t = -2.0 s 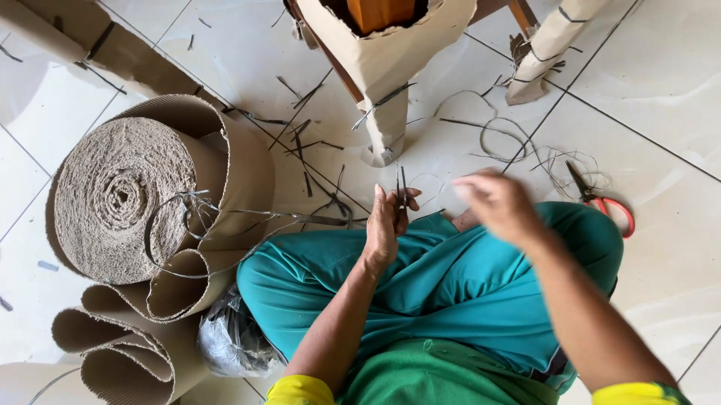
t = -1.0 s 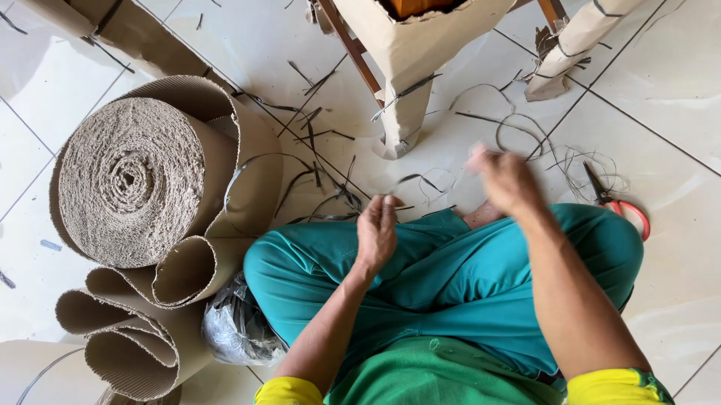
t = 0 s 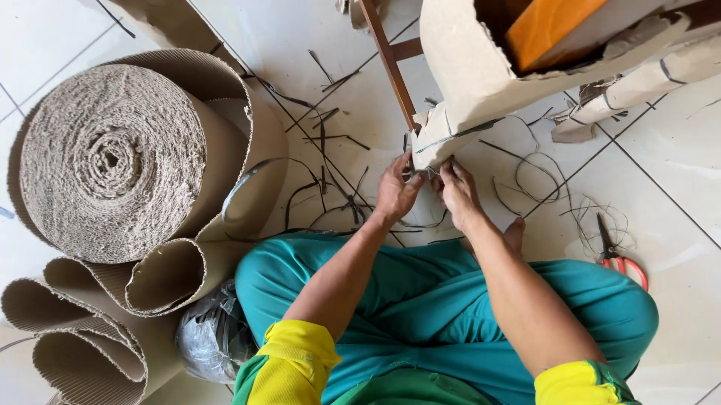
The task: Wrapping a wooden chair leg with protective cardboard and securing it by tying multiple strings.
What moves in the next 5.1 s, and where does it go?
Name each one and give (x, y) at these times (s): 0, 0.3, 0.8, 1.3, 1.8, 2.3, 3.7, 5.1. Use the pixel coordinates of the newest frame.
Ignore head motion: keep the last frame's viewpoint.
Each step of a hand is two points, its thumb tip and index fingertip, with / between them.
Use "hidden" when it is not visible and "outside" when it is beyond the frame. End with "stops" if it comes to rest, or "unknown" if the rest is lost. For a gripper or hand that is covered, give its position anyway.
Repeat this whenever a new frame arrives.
black plastic tying string: (419, 180) (424, 179) (424, 183) (419, 186) (423, 180) (410, 180) (404, 190) (413, 188)
left hand: (423, 176)/(412, 150) (412, 160)/(413, 137) (410, 153)/(420, 158) (399, 144)/(401, 148) (394, 165)/(408, 170) (410, 178)/(419, 197) (404, 197)/(400, 202) (409, 195)/(415, 201)
right hand: (448, 156)/(436, 169) (447, 147)/(446, 175) (445, 157)/(438, 157) (456, 144)/(453, 147) (452, 162)/(451, 167) (414, 230)/(411, 225) (418, 211)/(416, 215) (428, 194)/(421, 181)

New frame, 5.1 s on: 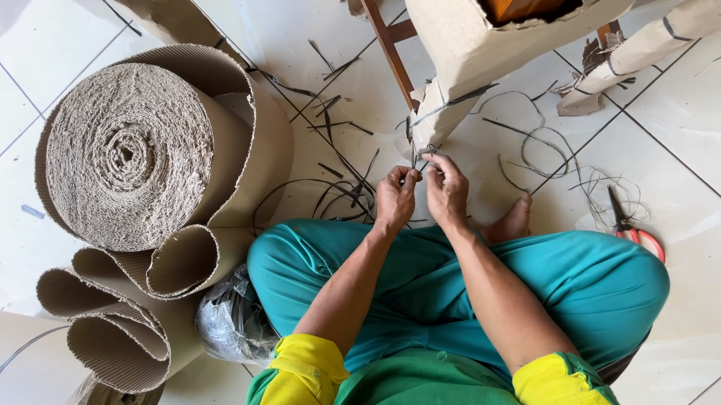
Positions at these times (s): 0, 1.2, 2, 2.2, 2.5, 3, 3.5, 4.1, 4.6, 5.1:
left hand: (412, 171)/(419, 178) (388, 123)/(396, 142) (419, 158)/(403, 164) (414, 159)/(400, 166) (415, 160)/(400, 168) (413, 161)/(398, 171) (400, 154)/(398, 165) (418, 177)/(423, 175) (407, 165)/(411, 163) (416, 171)/(420, 166)
right hand: (431, 169)/(424, 156) (447, 165)/(437, 165) (432, 165)/(442, 181) (438, 164)/(447, 180) (442, 163)/(451, 182) (446, 163)/(457, 178) (456, 166)/(450, 180) (427, 185)/(412, 160) (425, 178)/(417, 162) (427, 157)/(425, 164)

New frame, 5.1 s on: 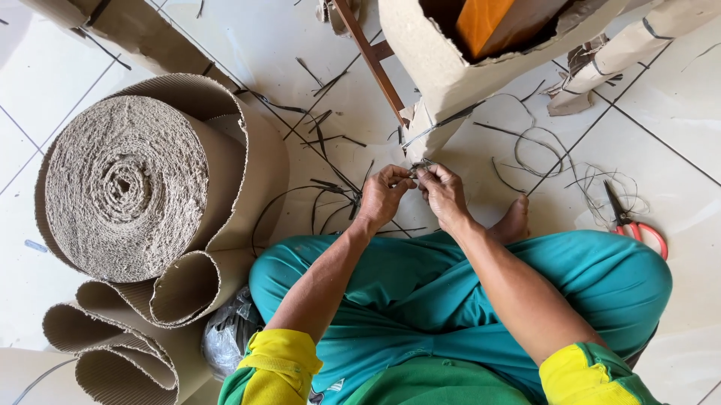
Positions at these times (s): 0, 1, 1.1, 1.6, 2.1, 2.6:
red-handled scissors: (629, 224) (629, 224) (629, 224) (629, 224) (623, 219) (709, 224)
left hand: (409, 184)/(413, 178) (387, 158)/(390, 172) (398, 162)/(398, 167) (403, 168)/(404, 187) (403, 172)/(400, 186) (404, 168)/(410, 183)
right hand: (419, 169)/(418, 176) (460, 159)/(454, 166) (456, 166)/(449, 172) (551, 177)/(545, 170) (626, 244)/(631, 229) (703, 225)/(695, 208)

